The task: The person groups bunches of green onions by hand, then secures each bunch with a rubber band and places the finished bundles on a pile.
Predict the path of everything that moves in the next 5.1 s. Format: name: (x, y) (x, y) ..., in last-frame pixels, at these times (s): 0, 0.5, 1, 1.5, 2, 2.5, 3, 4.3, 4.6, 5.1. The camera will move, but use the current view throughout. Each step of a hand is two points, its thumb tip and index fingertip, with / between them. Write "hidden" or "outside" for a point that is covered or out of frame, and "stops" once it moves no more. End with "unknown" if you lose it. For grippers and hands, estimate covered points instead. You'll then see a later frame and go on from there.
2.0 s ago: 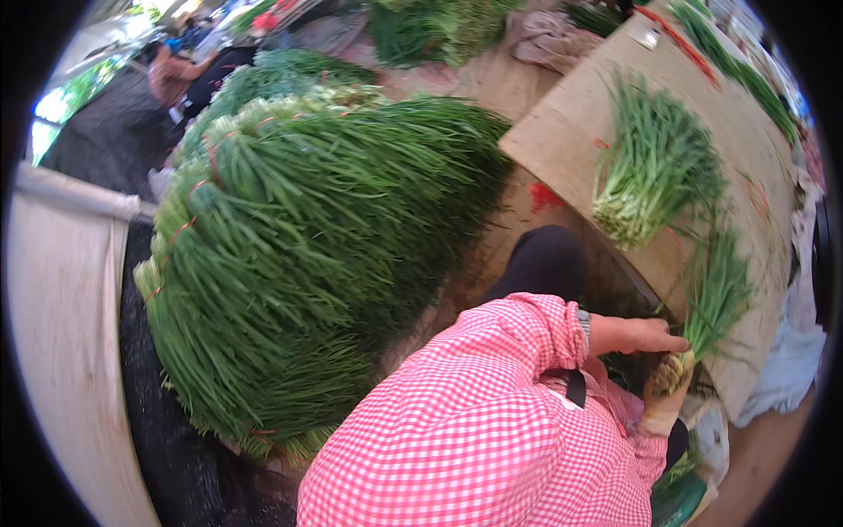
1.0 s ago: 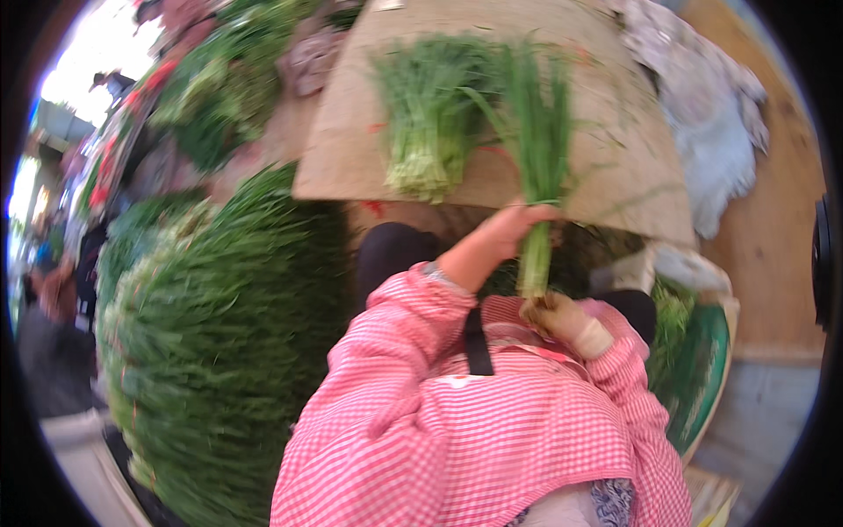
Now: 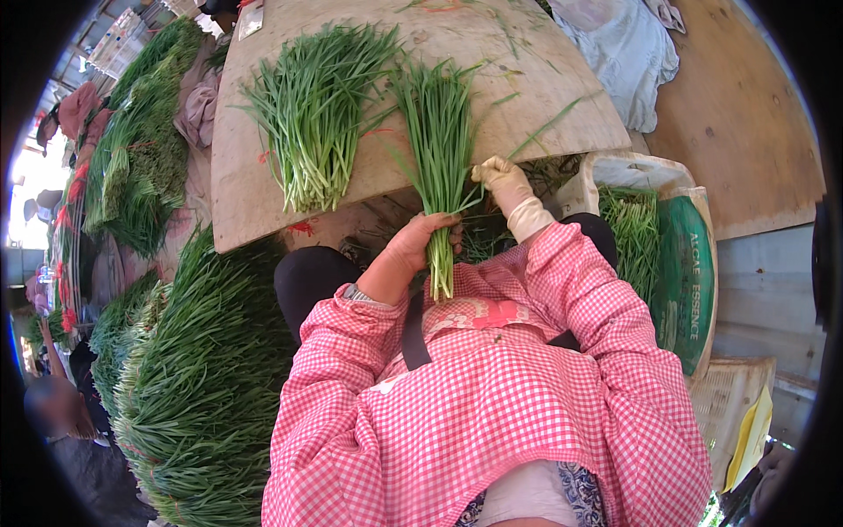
small bunch of green onions: (440, 171) (441, 172) (507, 142) (545, 159) (541, 159) (522, 148) (356, 98) hidden hidden hidden
left hand: (453, 216)/(459, 216) (461, 221)/(461, 220) (475, 239)/(460, 208) (448, 238)/(447, 223) (392, 193)/(389, 173) (341, 153)/(313, 114) (319, 153)/(294, 121) (334, 163)/(291, 123) (337, 162)/(292, 122) (329, 168)/(283, 116)
right hand: (473, 169)/(476, 175) (496, 218)/(505, 191) (477, 180)/(472, 176) (545, 147)/(542, 148) (536, 155)/(529, 155) (510, 159)/(500, 159) (340, 94)/(342, 101) (389, 139)/(404, 126) (396, 144)/(401, 143) (334, 143)/(344, 154)

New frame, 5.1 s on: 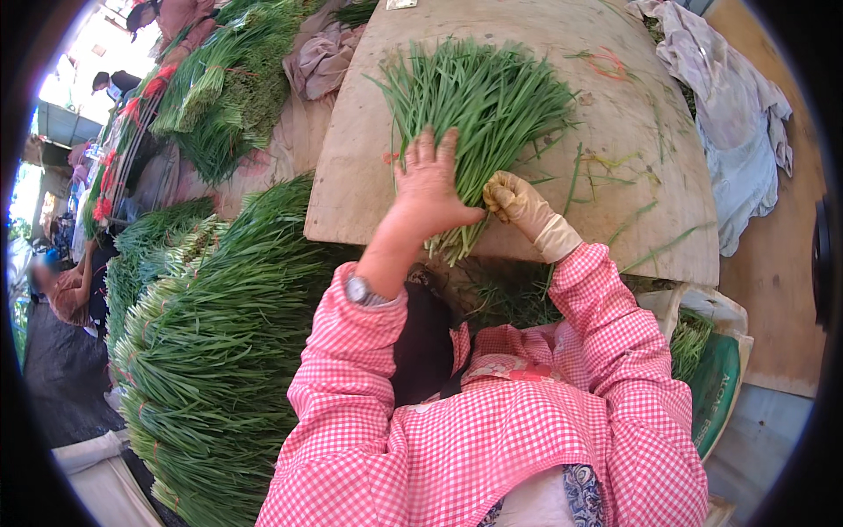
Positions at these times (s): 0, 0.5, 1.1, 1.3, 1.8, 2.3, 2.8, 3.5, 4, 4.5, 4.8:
large bunch of green onions: (470, 138) (465, 139) (465, 139) (465, 139) (465, 139) (465, 139) (472, 143) (481, 140) (481, 140) (483, 133) (501, 142)
red tie band: (391, 158) (392, 158) (396, 157) (397, 158) (393, 171) (392, 163) hidden hidden (474, 210) (454, 214) (442, 217)
left hand: (471, 206)/(443, 128) (393, 191)/(397, 174) (381, 154)/(380, 148) (387, 158)/(383, 155) (379, 167)/(376, 163) (387, 163)/(391, 163) (467, 158)/(440, 152) (462, 201)/(440, 148) (458, 200)/(440, 151) (458, 197)/(433, 156) (455, 199)/(440, 159)
right hand: (486, 183)/(489, 198) (494, 188)/(496, 198) (495, 191)/(498, 200) (495, 192)/(500, 201) (507, 187)/(505, 202) (515, 180)/(514, 197) (491, 178)/(492, 188) (467, 221)/(467, 233) (490, 221)/(488, 229) (471, 221)/(472, 223) (449, 220)/(456, 223)

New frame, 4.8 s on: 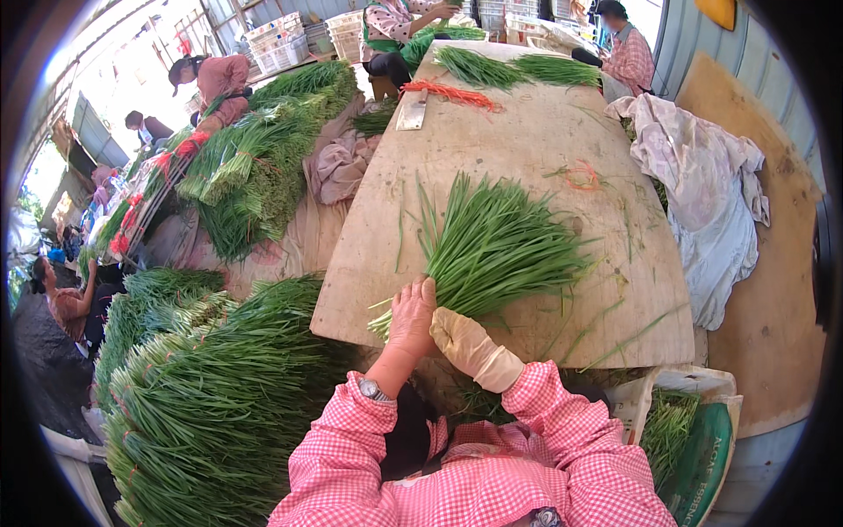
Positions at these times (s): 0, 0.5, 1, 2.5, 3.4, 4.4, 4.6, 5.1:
red tie band: (428, 326) (409, 329) (413, 316) (447, 280) (426, 271) stops
left hand: (440, 310)/(429, 276) (439, 306)/(430, 278) (451, 313)/(430, 281) (445, 333)/(433, 279) (446, 323)/(432, 286) (419, 271)/(410, 264) stops
right hand: (431, 327)/(437, 330) (423, 333)/(432, 327) (500, 299)/(499, 283) (457, 293)/(456, 296) (422, 265)/(422, 273) (426, 275)/(430, 281) stops

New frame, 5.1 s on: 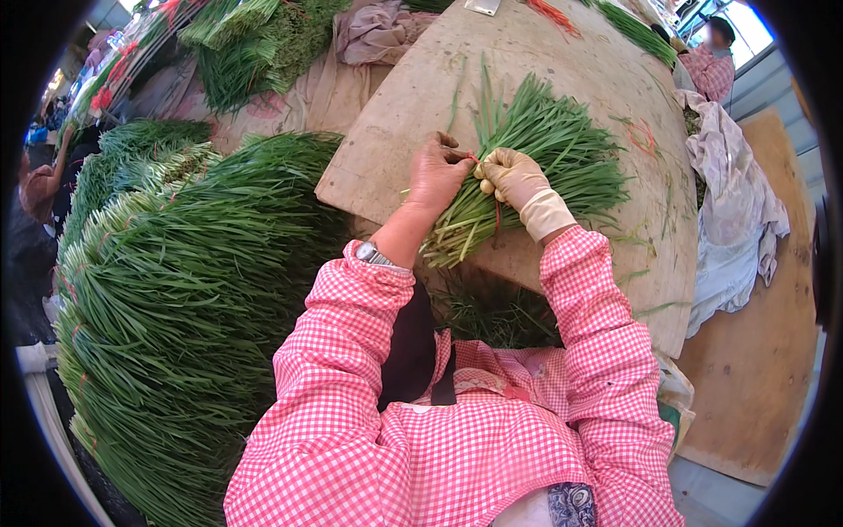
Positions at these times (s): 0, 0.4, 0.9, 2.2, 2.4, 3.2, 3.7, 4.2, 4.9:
large bunch of green onions: (523, 167) (523, 167) (523, 167) (523, 167) (523, 167) (538, 172) (532, 181) (538, 188) (549, 191)
red tie band: (476, 163) (476, 165) (479, 168) (493, 195) (492, 199) (502, 204) (499, 204) (513, 216) (513, 216)
left hand: (471, 158)/(455, 145) (469, 161)/(464, 145) (472, 160)/(473, 155) (477, 162)/(482, 155) (480, 165)/(487, 157) (495, 235)/(478, 169) (492, 229)/(469, 159) (509, 212)/(501, 149) (483, 221)/(499, 181)
right hand: (481, 165)/(480, 174) (481, 165)/(482, 174) (479, 163)/(482, 174) (505, 163)/(496, 121) (500, 176)/(488, 148) (513, 173)/(503, 180) (529, 262)/(526, 242) (432, 341)/(435, 334) (454, 350)/(460, 350)

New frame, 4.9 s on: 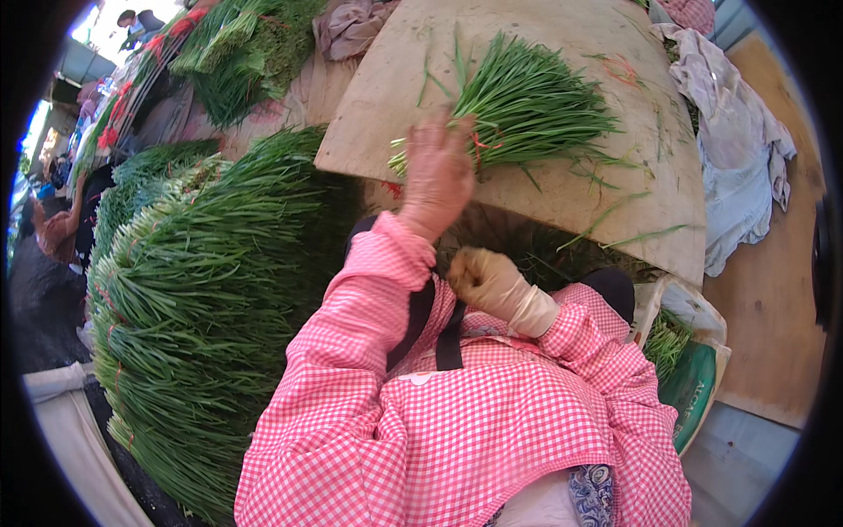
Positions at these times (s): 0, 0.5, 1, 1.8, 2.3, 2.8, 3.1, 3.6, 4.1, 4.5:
large bunch of green onions: (511, 116) (515, 113) (506, 118) (511, 115) (522, 118) (524, 112) (514, 118) (497, 165) (488, 172) (489, 174)
red tie band: (478, 142) (478, 142) (478, 142) (468, 137) (480, 144) (470, 145) (464, 146) (494, 204) (492, 215) (491, 225)
left hand: (458, 155)/(462, 115) (444, 168)/(442, 147) (406, 168)/(408, 156) (440, 164)/(438, 149) (447, 177)/(450, 162) (464, 175)/(458, 103) (479, 150)/(467, 129) (462, 200)/(489, 207) (472, 222)/(487, 221) (484, 230)/(492, 220)
right hand: (455, 281)/(461, 280) (490, 145)/(505, 129) (651, 165)/(649, 162) (488, 157)/(494, 149) (508, 158)/(513, 160) (504, 226)/(498, 216) (479, 229)/(474, 217) (517, 246)/(491, 226) (509, 263)/(526, 262) (481, 273)/(494, 276)

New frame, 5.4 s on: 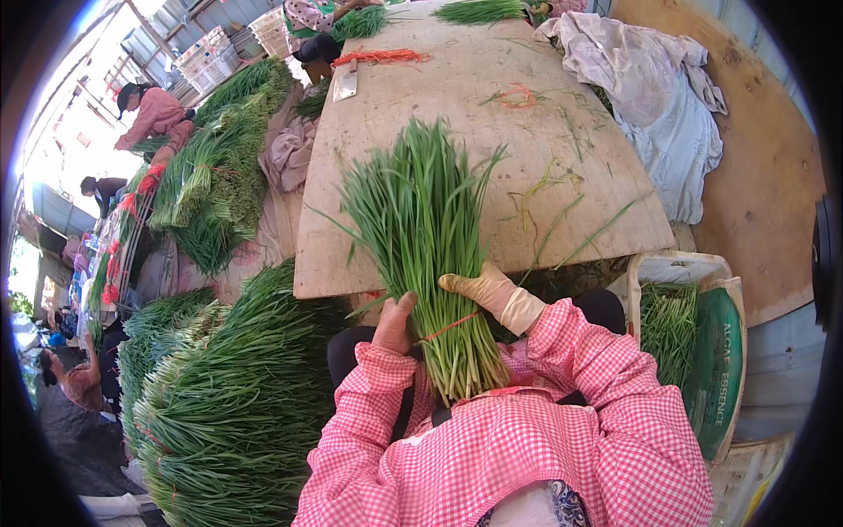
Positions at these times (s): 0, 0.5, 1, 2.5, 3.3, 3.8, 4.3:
large bunch of green onions: (432, 257) (393, 136) (395, 152) (445, 215) (448, 218) (460, 215) (457, 222)
red tie band: (449, 327) (432, 234) hidden (411, 227) (411, 227) (413, 216) (418, 220)
left hand: (410, 290)/(423, 278) (391, 189)/(382, 160) (395, 218)/(378, 194) (354, 240)/(345, 227) (353, 253)/(350, 248) (366, 246)/(367, 236) (358, 253)/(372, 237)
right hand: (445, 279)/(440, 265) (400, 172)/(407, 113) (419, 205)/(409, 180) (505, 199)/(496, 172) (507, 170)/(504, 157) (399, 259)/(393, 257) (383, 264)/(374, 262)

